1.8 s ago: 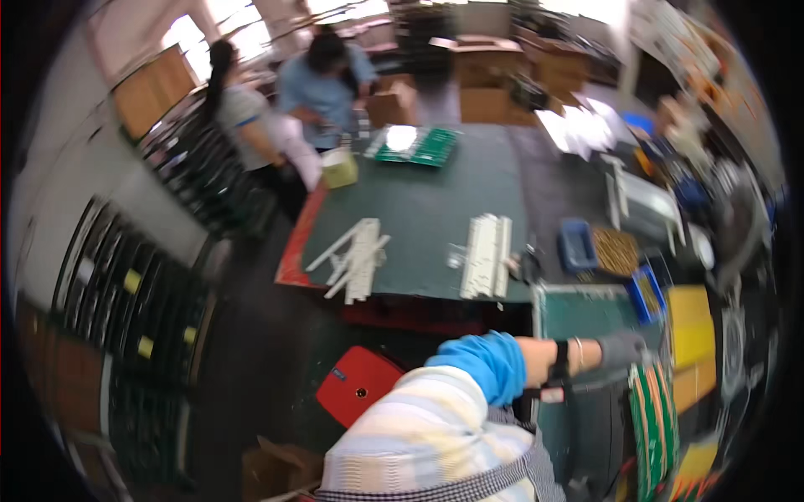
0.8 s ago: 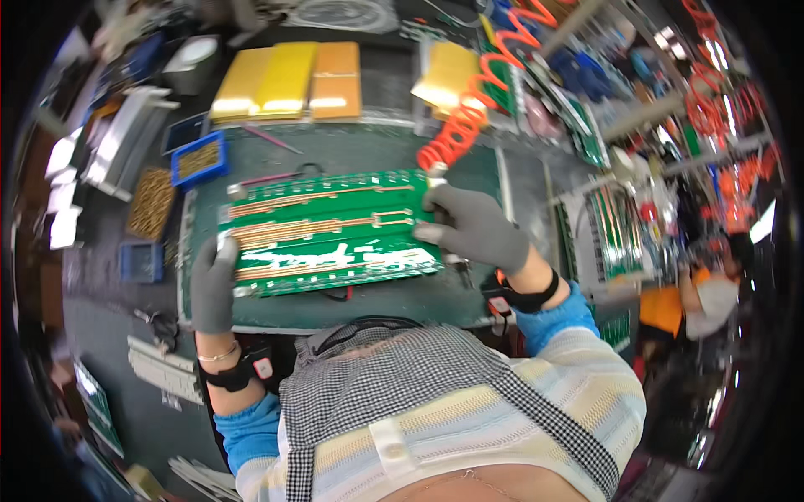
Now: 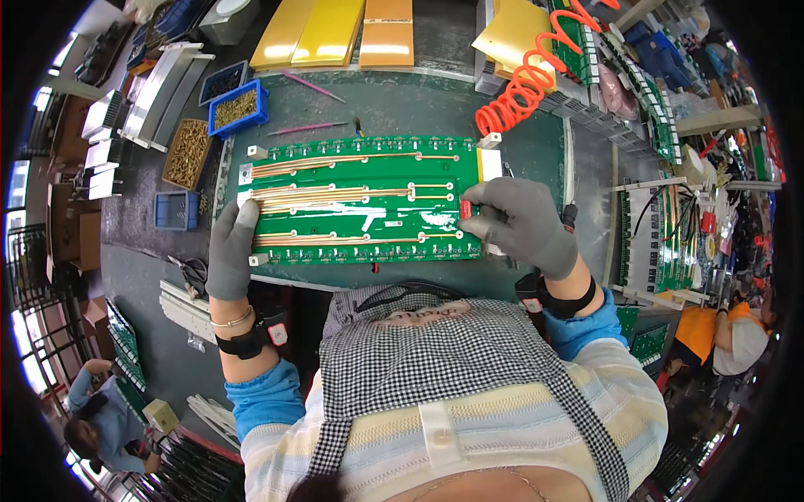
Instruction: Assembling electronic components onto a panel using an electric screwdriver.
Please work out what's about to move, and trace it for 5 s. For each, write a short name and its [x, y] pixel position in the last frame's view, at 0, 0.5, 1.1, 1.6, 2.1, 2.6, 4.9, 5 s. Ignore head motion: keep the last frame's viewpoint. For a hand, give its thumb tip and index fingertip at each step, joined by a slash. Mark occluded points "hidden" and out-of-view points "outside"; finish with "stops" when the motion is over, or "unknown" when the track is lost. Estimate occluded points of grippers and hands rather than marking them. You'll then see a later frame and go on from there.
green circuit board assembly with copper bars: [367, 198] [368, 199] [362, 197] [364, 194] [362, 192] [363, 196] [365, 180] [365, 180]
left hand: [249, 202]/[265, 198] [254, 202]/[266, 193] [263, 196]/[270, 193] [266, 196]/[271, 196] [260, 197]/[271, 189] [259, 195]/[268, 191] [233, 89]/[227, 90] [236, 87]/[229, 88]
right hand: [470, 227]/[472, 202] [472, 224]/[473, 201] [480, 219]/[477, 197] [483, 215]/[481, 194] [478, 218]/[480, 193] [477, 219]/[478, 195] [552, 257]/[557, 249] [553, 257]/[558, 251]

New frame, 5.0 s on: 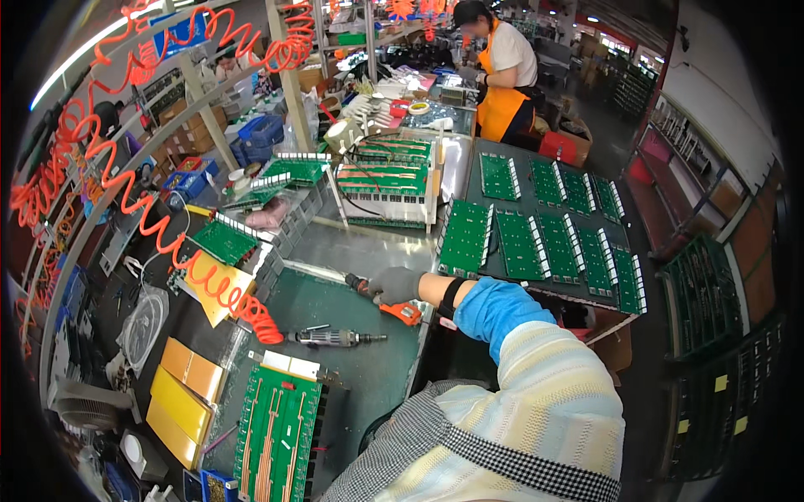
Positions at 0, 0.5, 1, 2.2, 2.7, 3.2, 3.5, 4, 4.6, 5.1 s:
orange and black electric screwdriver: [389, 301] [391, 302] hidden [306, 295] [319, 300] [278, 288] [273, 306] [236, 295] [181, 351] [177, 344]
left hand: [201, 486]/[201, 491] outside outside [296, 444]/[316, 432] [294, 431]/[315, 422] [277, 435]/[283, 421] [315, 432]/[266, 427] [321, 432]/[274, 417] stops
right hand: [379, 304]/[378, 297] [391, 285]/[370, 288] [371, 299]/[359, 304] [332, 244]/[241, 252] [340, 251]/[278, 272] [271, 268]/[237, 267] [264, 317]/[222, 284] [230, 294]/[214, 302] [186, 359]/[160, 342] [188, 353]/[175, 355]

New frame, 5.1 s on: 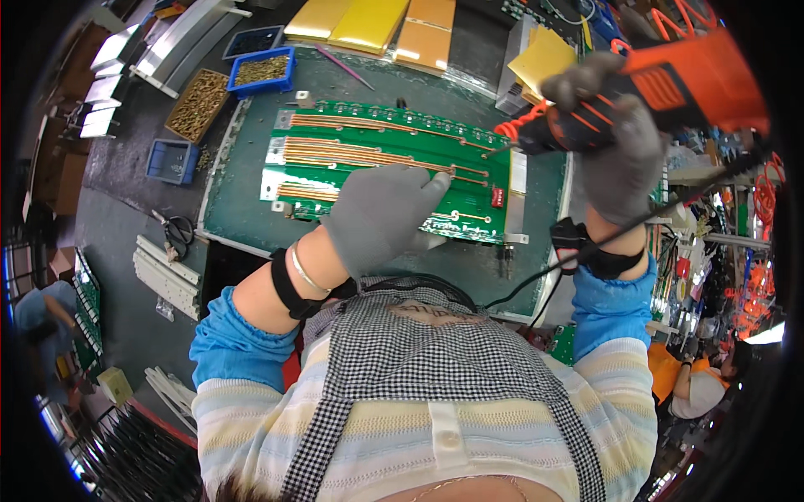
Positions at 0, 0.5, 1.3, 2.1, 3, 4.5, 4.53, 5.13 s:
orange and black electric screwdriver: [647, 98] [688, 298] [648, 308] [566, 266] [370, 263] [549, 108] [547, 106] [560, 140]
left hand: [428, 237]/[447, 175] [406, 169]/[430, 156] [363, 189]/[400, 189] [303, 226]/[287, 188] [316, 219]/[291, 198] [280, 98]/[317, 97] [282, 99]/[320, 97] [290, 91]/[309, 107]
right hand: [639, 117]/[608, 71] [724, 365]/[764, 277] [689, 354]/[718, 227] [607, 305]/[560, 169] [282, 257]/[353, 24] [742, 265]/outside [740, 248]/outside [716, 288]/[672, 24]

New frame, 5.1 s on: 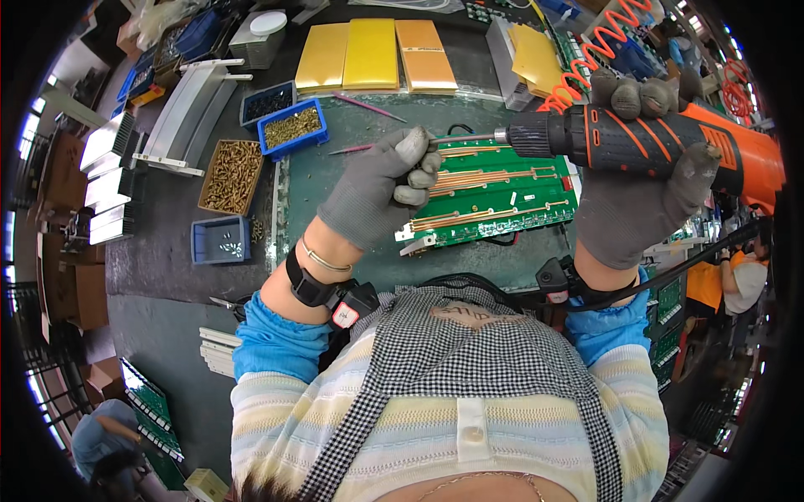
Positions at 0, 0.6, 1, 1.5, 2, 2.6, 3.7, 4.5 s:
orange and black electric screwdriver: [653, 144] [666, 153] [664, 154] [650, 135] [617, 103] [522, 32] [670, 135] [715, 210]
left hand: [411, 132]/[428, 145] [421, 132]/[438, 144] [423, 134]/[436, 144] [371, 134]/[370, 117] [398, 161]/[402, 151] [386, 168]/[400, 167] [388, 131]/[412, 127] [524, 160]/[528, 160]
right hand: [722, 181]/[683, 74] [718, 181]/[693, 93] [708, 180]/[683, 102] [660, 126]/[646, 82] [615, 119]/[574, 81] [522, 38]/[482, 26] [729, 160]/[691, 94] [741, 219]/[731, 171]

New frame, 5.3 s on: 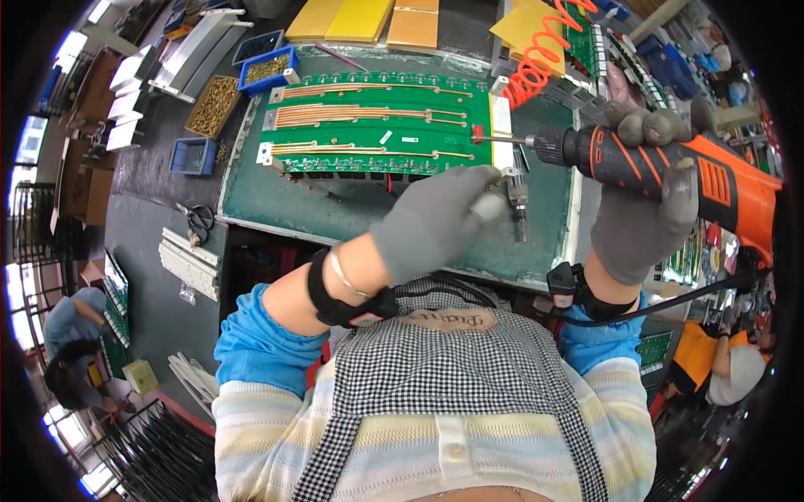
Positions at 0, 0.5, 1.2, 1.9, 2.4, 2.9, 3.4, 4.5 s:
orange and black electric screwdriver: [666, 169] [671, 158] [711, 283] [708, 322] [693, 245] [646, 158] [640, 155] [653, 175]
thin pink pick tool: [302, 85] [302, 85] [302, 85] [340, 80] [176, 66] [372, 190] [438, 191] [499, 53]
left hand: [494, 206]/[497, 172] [390, 220]/[399, 203] [305, 73]/[305, 72] [341, 91]/[343, 86] [187, 70]/[202, 62] [389, 187]/[391, 180] [442, 179]/[435, 173] [486, 90]/[452, 96]
right hand: [685, 173]/[682, 107] [716, 181]/[690, 130] [736, 288]/[735, 255] [724, 324]/[732, 279] [715, 258]/[715, 218] [683, 169]/[666, 143] [670, 153]/[656, 132] [685, 177]/[671, 158]

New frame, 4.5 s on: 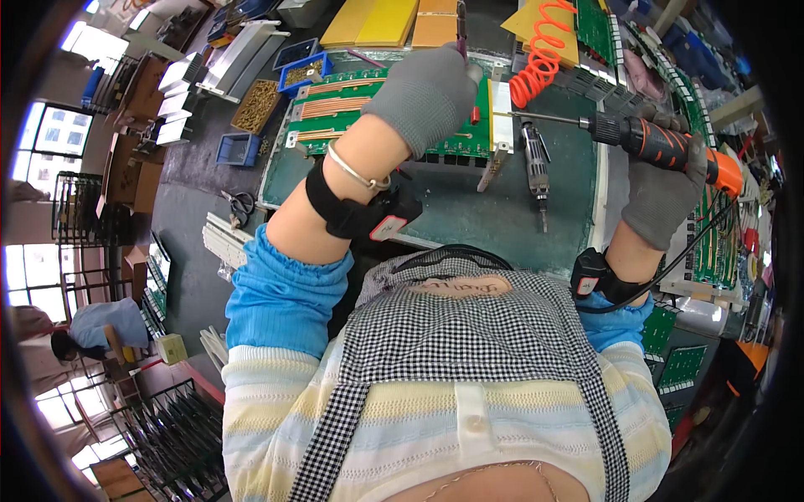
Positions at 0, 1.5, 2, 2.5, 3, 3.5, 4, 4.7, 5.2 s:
orange and black electric screwdriver: [663, 147] [572, 83] outside outside [459, 2] outside outside outside [698, 125]
thin pink pick tool: [461, 31] [396, 116] [400, 113] [327, 125] [258, 166] [301, 154] [281, 140] stops
left hand: [474, 72]/[448, 82] [411, 108]/[404, 99] [408, 106]/[403, 98] [342, 101]/[346, 91] [245, 162]/[255, 160] [300, 155]/[298, 141] [334, 122]/[333, 84] [452, 159]/[459, 113] [451, 134]/[464, 107]
right hand: [696, 144]/[681, 128] [498, 94]/outside [422, 88]/outside [429, 54]/[424, 36] [418, 89]/[409, 9] outside [394, 16]/outside [435, 40]/outside [715, 120]/[703, 45]

